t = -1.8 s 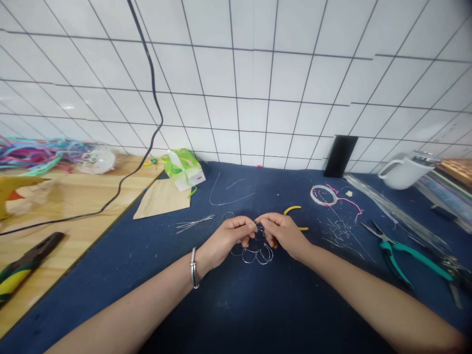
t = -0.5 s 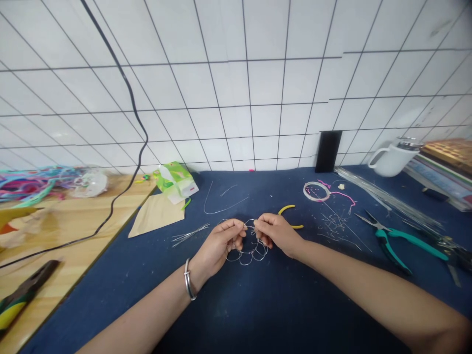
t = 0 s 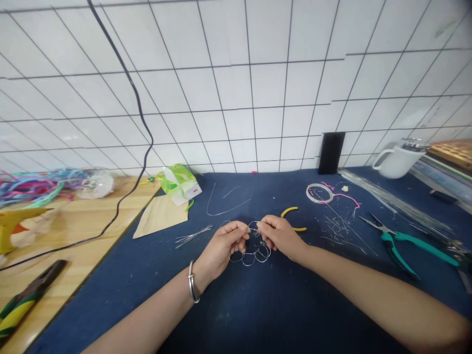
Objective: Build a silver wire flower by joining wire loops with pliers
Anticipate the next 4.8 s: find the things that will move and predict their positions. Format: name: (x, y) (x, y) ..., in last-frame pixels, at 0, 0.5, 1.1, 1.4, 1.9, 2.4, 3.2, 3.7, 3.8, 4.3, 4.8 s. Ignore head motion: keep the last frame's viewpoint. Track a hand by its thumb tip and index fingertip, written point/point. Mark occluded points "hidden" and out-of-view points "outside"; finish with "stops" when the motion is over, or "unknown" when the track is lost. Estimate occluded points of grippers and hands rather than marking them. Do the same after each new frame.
silver wire flower: (251, 245) (251, 246) (249, 248) (249, 249) (249, 247) (249, 252) (245, 250) (245, 249) (245, 250) stops
right hand: (260, 224)/(263, 233) (261, 221)/(262, 229) (261, 219)/(263, 229) (259, 219)/(262, 229) (258, 224)/(262, 233) (260, 221)/(262, 230) (257, 227)/(255, 230) (256, 227)/(254, 229) (256, 227)/(254, 229) (254, 231)/(250, 229) (252, 232)/(249, 230)

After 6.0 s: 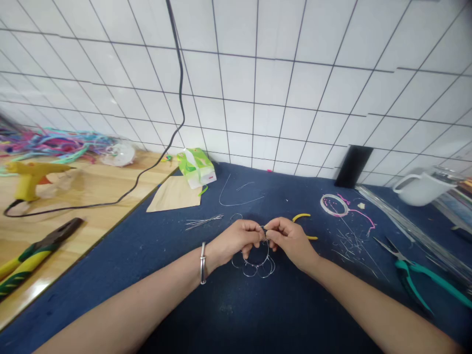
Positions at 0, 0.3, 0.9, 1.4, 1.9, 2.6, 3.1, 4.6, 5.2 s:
silver wire flower: (257, 254) (257, 252) (258, 251) (259, 252) (254, 234) (253, 231) (253, 232) (252, 260) (255, 263)
small yellow-handled pliers: (299, 221) (299, 221) (299, 221) (299, 221) (292, 225) (291, 222) (289, 222) (286, 239) (287, 240)
left hand: (263, 237)/(264, 240) (262, 237)/(265, 238) (266, 238)/(267, 240) (267, 237)/(266, 241) (258, 220)/(258, 222) (253, 215)/(254, 220) (257, 217)/(257, 222) (261, 244)/(261, 243) (264, 245)/(265, 244)
right hand: (268, 233)/(267, 230) (271, 231)/(269, 230) (272, 229)/(271, 228) (274, 228)/(274, 227) (295, 239)/(290, 215) (305, 230)/(291, 220) (293, 227)/(286, 221) (283, 242)/(278, 236) (284, 242)/(278, 235)

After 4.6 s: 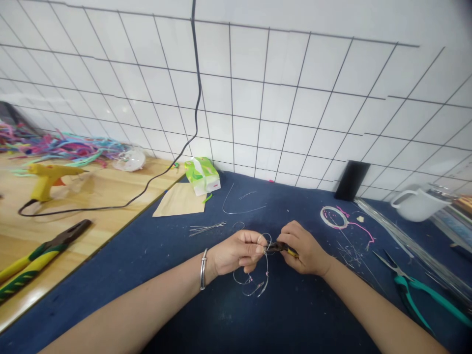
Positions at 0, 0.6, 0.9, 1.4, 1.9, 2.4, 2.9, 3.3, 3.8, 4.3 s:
silver wire flower: (254, 267) (257, 270) (258, 263) (259, 247) (257, 243) (259, 248) (258, 246) (258, 250) (254, 264) (258, 248)
small yellow-handled pliers: (287, 249) (288, 250) (289, 248) (285, 240) (287, 233) (285, 240) (284, 240) (285, 241) (284, 249) (288, 235)
left hand: (264, 251)/(264, 251) (266, 253)/(267, 252) (267, 246)/(266, 249) (262, 232)/(261, 238) (260, 227)/(261, 233) (263, 231)/(262, 238) (261, 229)/(260, 236) (264, 234)/(263, 238) (265, 247)/(265, 249) (263, 232)/(262, 238)
right hand: (284, 251)/(279, 245) (285, 251)/(279, 244) (286, 249)/(280, 242) (284, 242)/(281, 237) (284, 237)/(281, 230) (282, 243)/(279, 239) (283, 242)/(279, 237) (284, 242)/(279, 237) (283, 250)/(278, 245) (286, 238)/(284, 232)

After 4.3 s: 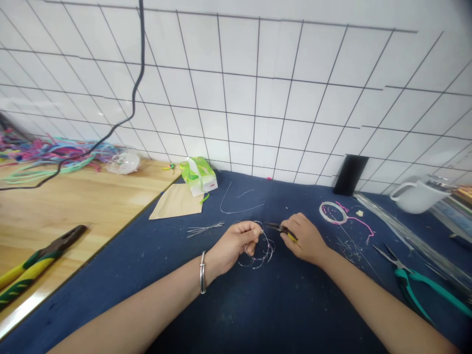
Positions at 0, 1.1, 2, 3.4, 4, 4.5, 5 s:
silver wire flower: (255, 247) (282, 200) (285, 187) (283, 196) (288, 194) (286, 182) (288, 169)
left hand: (260, 231)/(259, 237) (296, 173)/(289, 185) (284, 172)/(284, 168) (290, 178)/(288, 187) (284, 184)/(283, 180) (284, 172)/(280, 170) (275, 165)/(280, 170)
right hand: (284, 235)/(282, 229) (307, 185)/(288, 164) (307, 168)/(301, 161) (302, 182)/(297, 187) (306, 173)/(300, 175) (299, 173)/(296, 177) (303, 167)/(301, 171)

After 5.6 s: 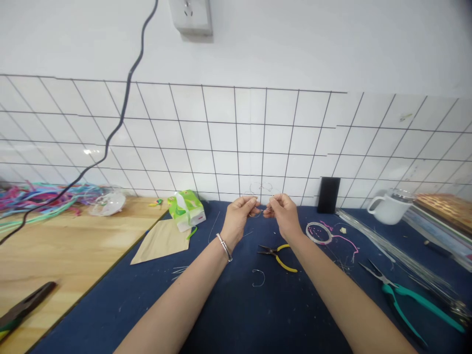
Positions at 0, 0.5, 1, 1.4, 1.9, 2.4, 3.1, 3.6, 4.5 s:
silver wire flower: (261, 197) (262, 198) (263, 199) (260, 196) (259, 202) (261, 219) (262, 217) (260, 217) (255, 214)
left hand: (255, 199)/(256, 198) (252, 198)/(252, 202) (262, 206)/(260, 208) (255, 201)/(253, 206) (255, 201)/(253, 197) (255, 205)/(255, 207) (258, 208)/(257, 209) (258, 207)/(256, 208) (252, 202)/(251, 205)
right hand: (273, 200)/(272, 202) (275, 200)/(275, 202) (278, 198)/(277, 201) (271, 201)/(269, 204) (268, 203)/(267, 210) (265, 206)/(264, 206) (273, 200)/(269, 204) (268, 202)/(265, 204) (270, 204)/(268, 208)

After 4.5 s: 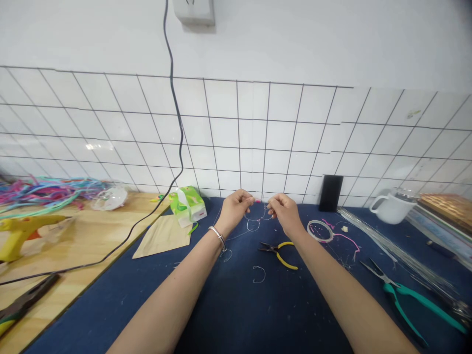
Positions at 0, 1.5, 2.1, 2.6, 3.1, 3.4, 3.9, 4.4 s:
silver wire flower: (257, 210) (259, 211) (279, 255) (259, 269) (265, 271) (265, 268) (264, 272) (265, 276)
left hand: (254, 199)/(252, 202) (251, 197)/(254, 200) (280, 235)/(281, 238) (255, 257)/(258, 252) (260, 264)/(262, 256) (260, 259)/(259, 257) (259, 259)/(259, 258) (260, 262)/(262, 266)
right hand: (272, 201)/(270, 205) (273, 201)/(271, 205) (291, 255)/(289, 250) (275, 259)/(273, 264) (277, 253)/(271, 261) (279, 252)/(273, 257) (277, 256)/(272, 264) (272, 263)/(270, 265)

